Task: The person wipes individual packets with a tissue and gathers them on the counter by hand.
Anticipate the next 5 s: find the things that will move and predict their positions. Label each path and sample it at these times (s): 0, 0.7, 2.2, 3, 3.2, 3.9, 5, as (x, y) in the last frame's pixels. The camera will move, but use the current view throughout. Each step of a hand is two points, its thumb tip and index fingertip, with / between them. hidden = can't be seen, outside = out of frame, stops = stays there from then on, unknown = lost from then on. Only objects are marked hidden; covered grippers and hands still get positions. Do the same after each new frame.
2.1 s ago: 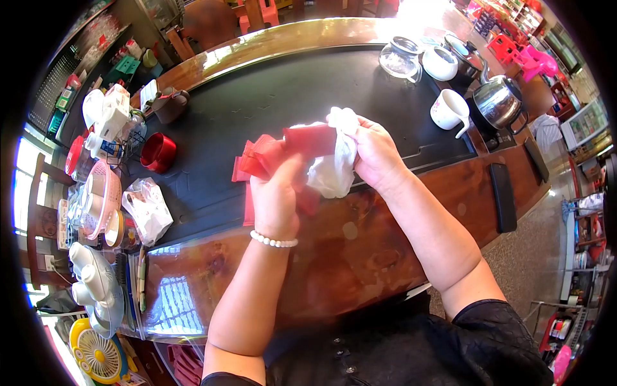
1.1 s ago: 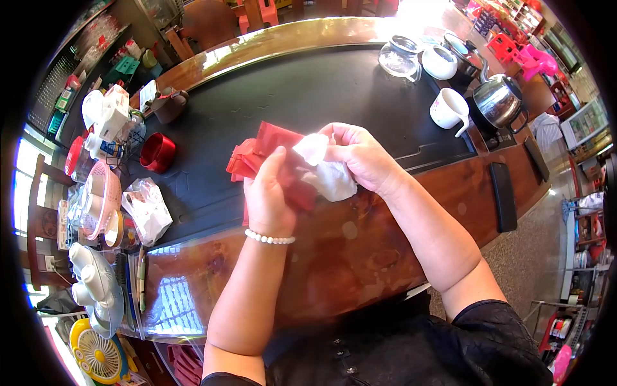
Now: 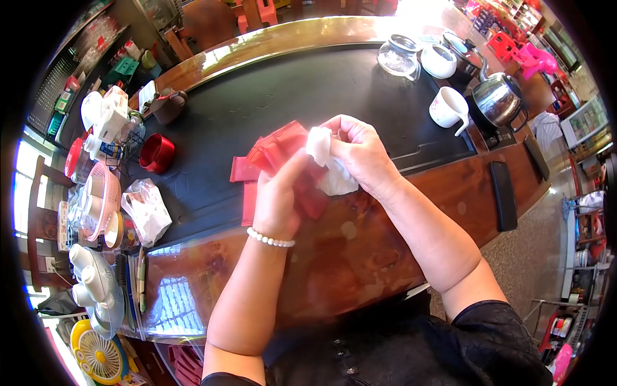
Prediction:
bunch of red packets: (287, 162) (290, 162) (303, 171) stops
crumpled white tissue: (330, 162) (329, 161) (320, 143) (324, 135) (326, 135) (325, 138) (336, 136)
left hand: (302, 151)/(306, 140) (302, 152)/(307, 141) (314, 162)/(319, 148) (315, 162)/(319, 149) (316, 161)/(320, 150) (316, 160)/(321, 148) (314, 156)/(317, 146)
right hand: (320, 137)/(318, 136) (318, 136)/(318, 138) (316, 136)/(304, 134) (320, 136)/(308, 130) (324, 137)/(313, 129) (323, 136)/(314, 130) (332, 128)/(325, 121)

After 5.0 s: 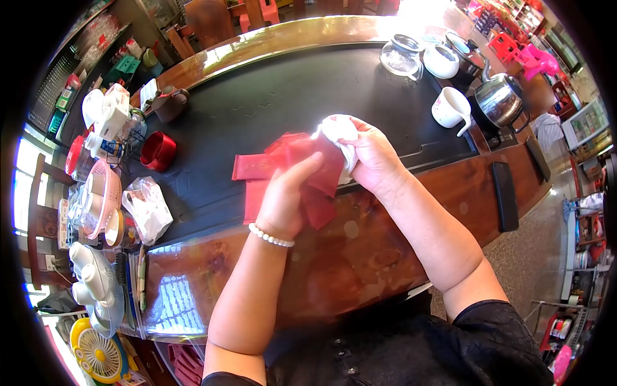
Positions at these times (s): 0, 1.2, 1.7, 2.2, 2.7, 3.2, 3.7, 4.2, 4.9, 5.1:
bunch of red packets: (307, 170) (285, 165) (290, 169) (305, 166) (303, 165) (293, 156) (290, 156) (295, 157) (285, 157) (286, 157)
crumpled white tissue: (339, 135) (301, 159) (310, 148) (333, 128) (343, 142) (328, 139) (327, 142) (332, 137) (317, 150) (320, 158)
left hand: (317, 155)/(320, 144) (278, 139)/(303, 131) (290, 138)/(309, 132) (307, 145)/(316, 140) (299, 142)/(310, 141) (310, 149)/(312, 131) (303, 153)/(296, 136) (300, 152)/(296, 144) (296, 152)/(301, 139) (296, 153)/(303, 138)
right hand: (336, 127)/(329, 119) (307, 156)/(294, 136) (316, 148)/(306, 127) (331, 121)/(325, 120) (342, 115)/(336, 113) (331, 123)/(312, 125) (326, 130)/(316, 121) (324, 129)/(326, 123) (319, 148)/(308, 113) (317, 136)/(308, 120)

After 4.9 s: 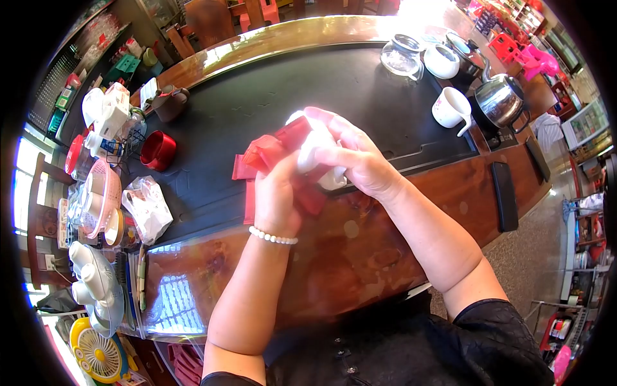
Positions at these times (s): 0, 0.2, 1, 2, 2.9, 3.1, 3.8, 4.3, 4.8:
crumpled white tissue: (318, 150) (320, 157) (320, 145) (315, 146) (325, 169) (326, 168) (323, 171) (325, 170) (331, 173)
left hand: (297, 151)/(302, 138) (297, 152)/(304, 137) (314, 160)/(315, 145) (305, 159)/(311, 149) (286, 149)/(296, 137) (287, 147)/(299, 136) (282, 142)/(302, 134) (280, 140)/(307, 129) (271, 141)/(301, 126)
right hand: (320, 147)/(309, 112) (318, 136)/(309, 120) (318, 133)/(313, 128) (321, 127)/(313, 139) (310, 149)/(299, 135) (312, 143)/(305, 142) (311, 142)/(313, 165) (313, 141)/(310, 165) (318, 133)/(310, 159)

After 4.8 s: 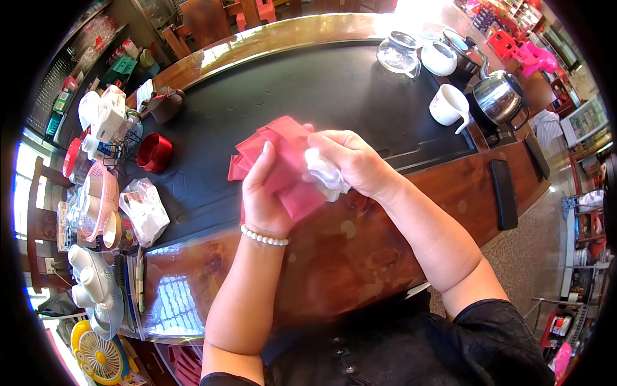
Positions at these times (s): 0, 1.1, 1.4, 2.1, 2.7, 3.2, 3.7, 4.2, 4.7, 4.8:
crumpled white tissue: (326, 174) (329, 177) (328, 186) (331, 185) (323, 138) (313, 147) stops
left hand: (265, 142)/(295, 126) (272, 148)/(291, 136) (270, 148)/(285, 136) (278, 150)/(285, 130) (290, 147)/(292, 143) (294, 152)/(295, 144) (299, 151)/(301, 143) (301, 154)/(302, 147) stops
right hand: (312, 133)/(304, 160) (315, 131)/(298, 152) (301, 146)/(299, 166) (304, 142)/(298, 163) (348, 101)/(320, 112) (311, 136)/(307, 144) (313, 137)/(311, 144) stops

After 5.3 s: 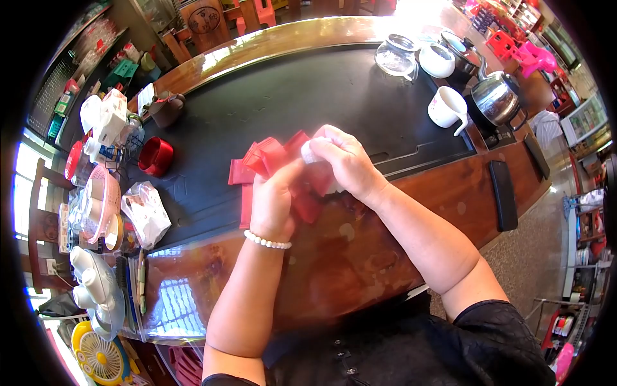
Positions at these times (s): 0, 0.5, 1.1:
bunch of red packets: (287, 169) (299, 174) (240, 273)
crumpled white tissue: (311, 152) (314, 160) (317, 168)
left hand: (297, 160)/(297, 151) (306, 167)/(305, 152) (239, 264)/(229, 247)

